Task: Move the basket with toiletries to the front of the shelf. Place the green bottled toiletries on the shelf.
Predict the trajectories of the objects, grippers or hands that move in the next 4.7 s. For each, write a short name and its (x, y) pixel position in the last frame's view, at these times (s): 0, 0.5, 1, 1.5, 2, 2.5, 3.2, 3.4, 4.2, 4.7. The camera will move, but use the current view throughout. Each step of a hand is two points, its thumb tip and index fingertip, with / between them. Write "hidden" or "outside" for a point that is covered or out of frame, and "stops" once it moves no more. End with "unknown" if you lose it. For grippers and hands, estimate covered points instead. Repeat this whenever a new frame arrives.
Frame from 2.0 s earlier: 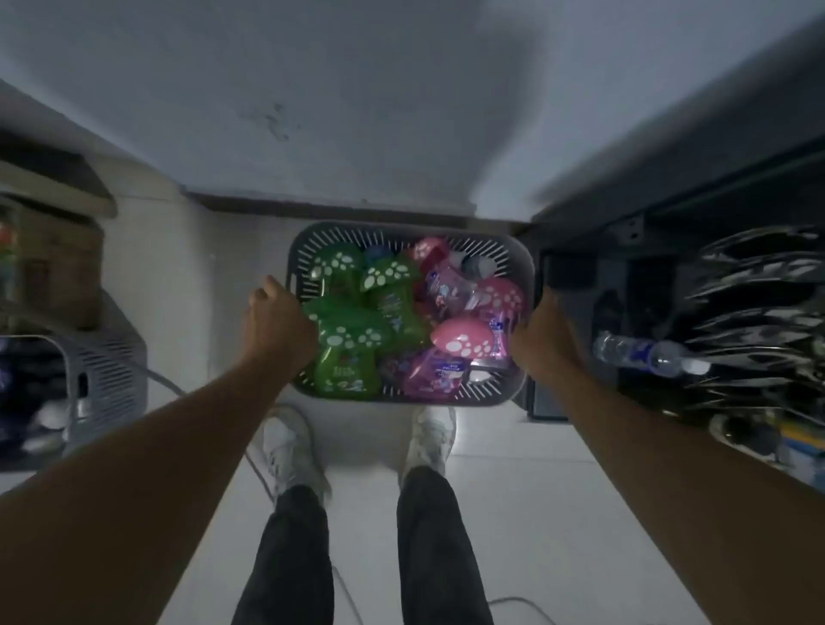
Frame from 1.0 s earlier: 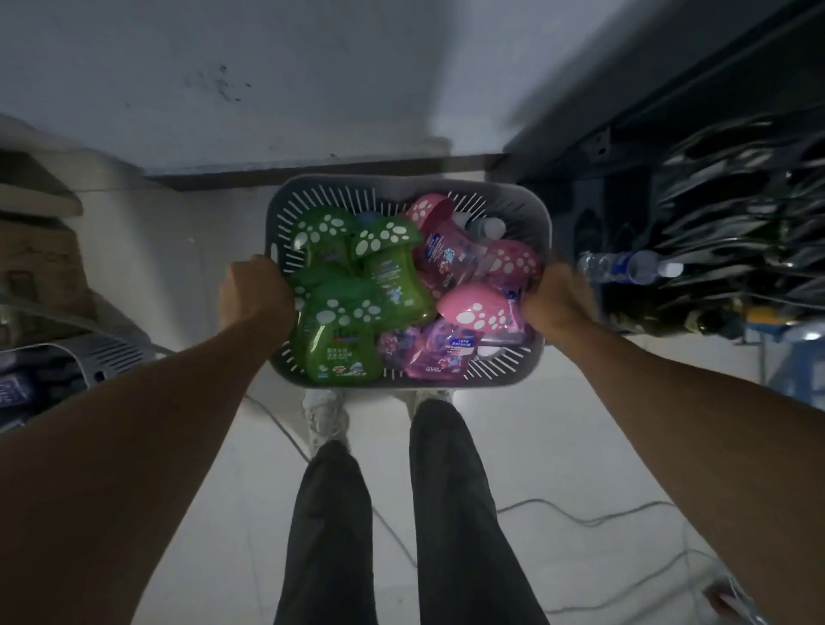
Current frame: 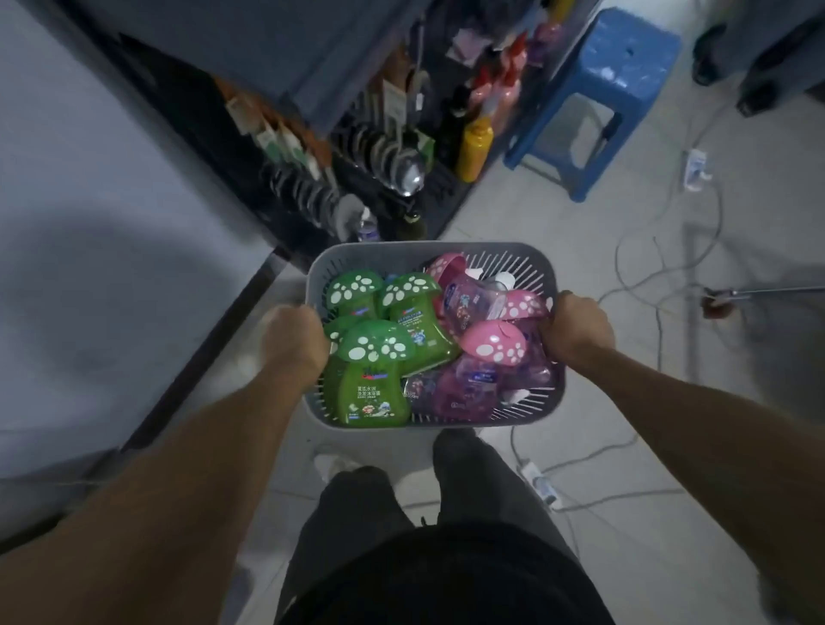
gray plastic basket: (434, 335) (612, 270) (705, 174) (752, 93) (742, 6) outside outside stops
green mushroom-shaped bottle: (374, 374) (374, 374) (374, 374) (374, 374) (374, 374) (374, 374) (374, 374) (374, 374) outside outside
green mushroom-shaped bottle: (418, 320) (418, 320) (418, 320) (418, 320) (418, 320) (418, 320) (418, 320) (418, 320) outside outside
left hand: (308, 332)/(302, 332) (512, 222)/(508, 225) (623, 103)/(615, 108) (680, 43)/(670, 48) (680, 2)/(674, 6) (669, 11)/(660, 21) (654, 0)/(638, 13) outside outside outside
right hand: (549, 315)/(559, 314) (756, 278)/(755, 279) outside outside outside outside outside outside outside outside

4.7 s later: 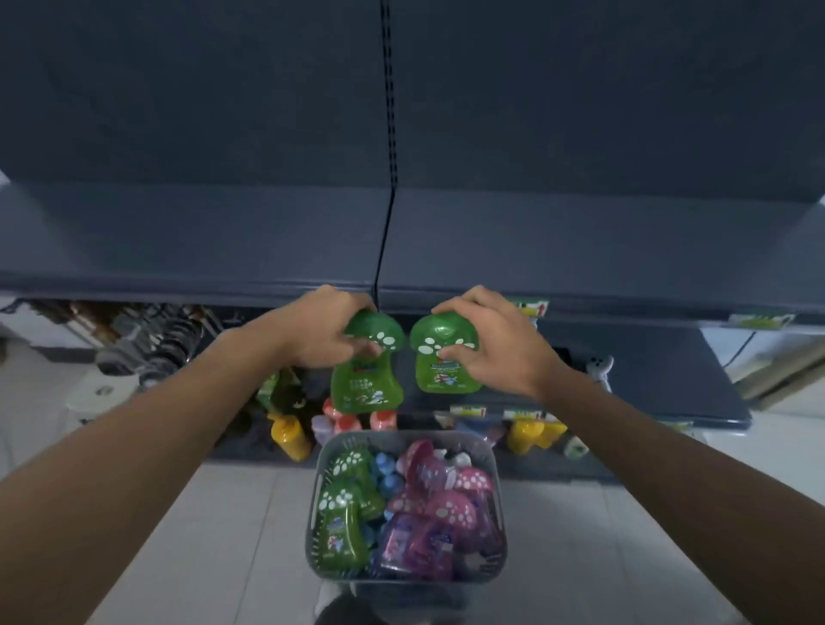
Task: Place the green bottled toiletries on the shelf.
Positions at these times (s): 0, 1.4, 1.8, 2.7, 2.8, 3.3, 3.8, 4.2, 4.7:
green mushroom-shaped bottle: (367, 363) (429, 190) (439, 186) (442, 180) (438, 169) stops
green mushroom-shaped bottle: (445, 353) (435, 217) (440, 221) (440, 225) (441, 224) (451, 201) stops
left hand: (382, 348)/(374, 319) (436, 163)/(433, 134) (442, 160)/(440, 131) (437, 136)/(438, 119) (422, 128)/(427, 115) (365, 188)/(374, 183) (356, 328)/(355, 317) (342, 437)/(347, 429) (339, 455)/(351, 444)
right hand: (440, 352)/(437, 310) (434, 181)/(438, 154) (435, 181)/(441, 155) (434, 179)/(444, 144) (433, 178)/(445, 143) (433, 191)/(444, 164) (411, 328)/(417, 301) (394, 436)/(401, 416) (332, 490)/(344, 478)

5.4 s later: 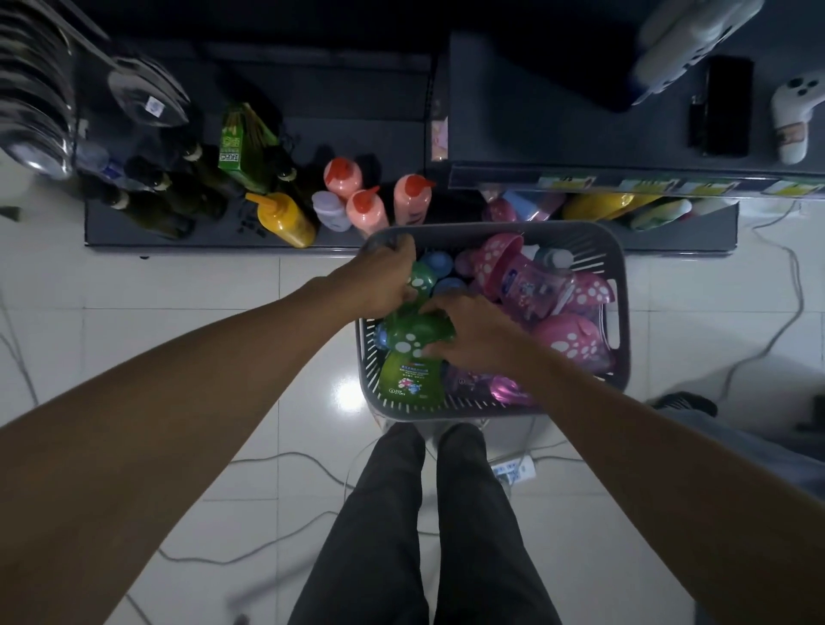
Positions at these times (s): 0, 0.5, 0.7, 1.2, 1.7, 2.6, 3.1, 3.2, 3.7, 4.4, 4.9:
green mushroom-shaped bottle: (415, 286) (419, 264) (429, 198) hidden hidden hidden hidden hidden hidden hidden hidden
green mushroom-shaped bottle: (414, 353) (448, 321) (479, 296) outside hidden hidden hidden hidden hidden hidden hidden
left hand: (412, 293)/(404, 258) (430, 243)/(420, 195) (441, 174)/(425, 113) unknown
right hand: (422, 351)/(423, 310) (453, 325)/(455, 273) (482, 296)/(486, 227) (784, 124)/outside unknown

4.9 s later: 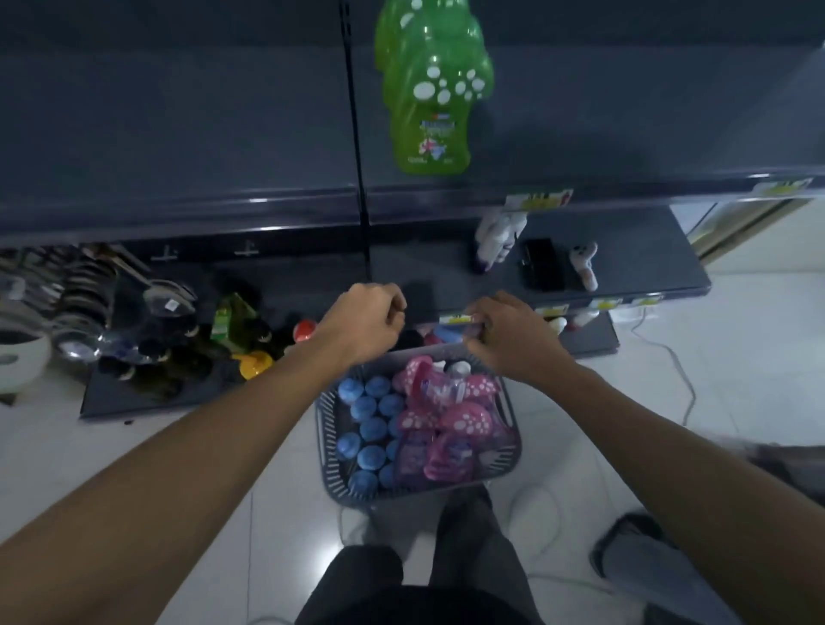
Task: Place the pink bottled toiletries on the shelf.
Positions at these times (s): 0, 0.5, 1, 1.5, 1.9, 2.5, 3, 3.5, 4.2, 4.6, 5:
pink mushroom-shaped bottle: (432, 385) (432, 385) (431, 391) (418, 386) (427, 336) (471, 206) (549, 95) (522, 53) (500, 56) (502, 57) (516, 40)
pink mushroom-shaped bottle: (458, 439) (457, 435) (457, 434) (455, 426) (453, 376) (552, 235) (650, 28) outside outside outside outside
left hand: (395, 315)/(402, 310) (409, 382)/(400, 383) (418, 363)/(409, 368) (429, 370)/(416, 351) (445, 323)/(436, 281) (519, 189)/(484, 137) (623, 40)/outside (574, 11)/outside (547, 10)/outside (554, 11)/outside outside
right hand: (470, 337)/(470, 317) (467, 423)/(462, 401) (468, 430)/(460, 401) (456, 419)/(452, 393) (462, 372)/(452, 345) (551, 232)/(552, 183) (654, 15)/outside outside outside outside outside

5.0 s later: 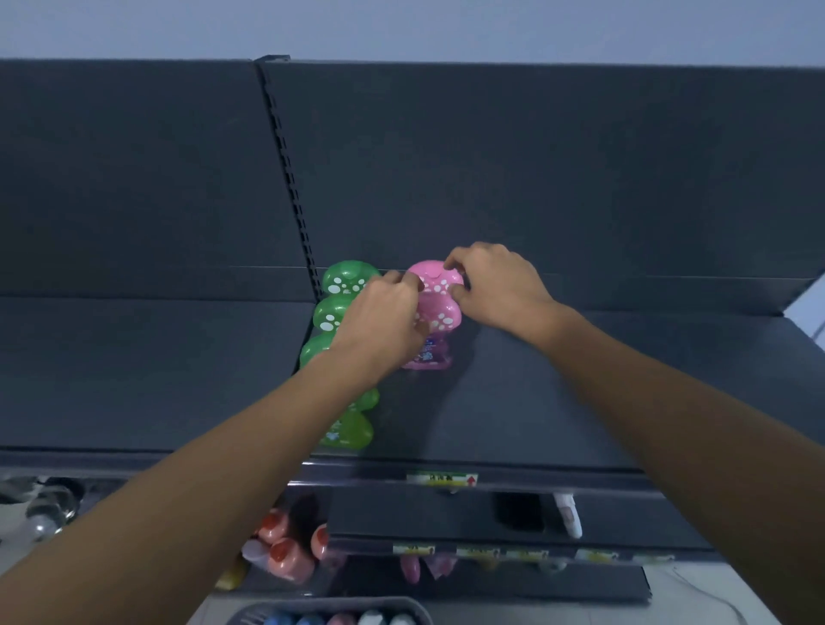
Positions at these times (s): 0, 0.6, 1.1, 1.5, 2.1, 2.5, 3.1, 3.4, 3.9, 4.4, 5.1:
pink mushroom-shaped bottle: outside outside outside outside outside outside (415, 522) (454, 440) (467, 356) (442, 336) (432, 328)
pink mushroom-shaped bottle: outside outside outside outside outside outside outside (333, 555) (432, 444) (437, 415) (445, 405)
left hand: (423, 321)/(412, 288) (323, 570)/(324, 529) outside outside outside outside (278, 598)/(296, 534) (302, 528)/(333, 470) (411, 430)/(420, 377) (416, 407)/(423, 365) (430, 400)/(445, 355)
right hand: (459, 284)/(448, 267) (393, 557)/(400, 528) outside outside outside outside (347, 595)/(362, 534) (392, 511)/(418, 463) (449, 375)/(449, 346) (436, 355)/(429, 322) (449, 349)/(443, 334)

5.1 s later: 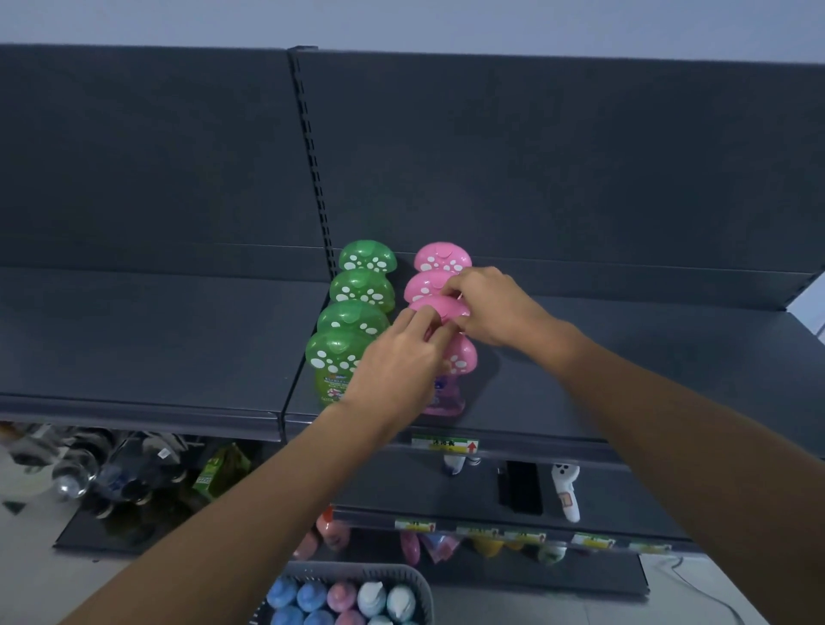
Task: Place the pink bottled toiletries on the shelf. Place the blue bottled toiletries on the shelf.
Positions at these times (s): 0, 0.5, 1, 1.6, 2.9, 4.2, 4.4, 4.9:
pink mushroom-shaped bottle: (450, 371) (448, 369) (433, 362) stops
blue pump bottle: outside outside outside outside outside (367, 534) (436, 494) (548, 367)
blue pump bottle: outside outside outside outside outside (428, 552) (494, 485) (570, 327)
left hand: (436, 362)/(451, 321) (438, 356)/(427, 321) (333, 439)/(328, 405) (264, 596)/(276, 567) outside (386, 487)/(393, 470) (456, 446)/(467, 434) (549, 335)/(543, 317)
right hand: (456, 320)/(451, 307) (466, 311)/(454, 284) (391, 412)/(396, 386) (330, 593)/(335, 568) outside (453, 504)/(462, 476) (506, 445)/(515, 421) (561, 310)/(564, 295)

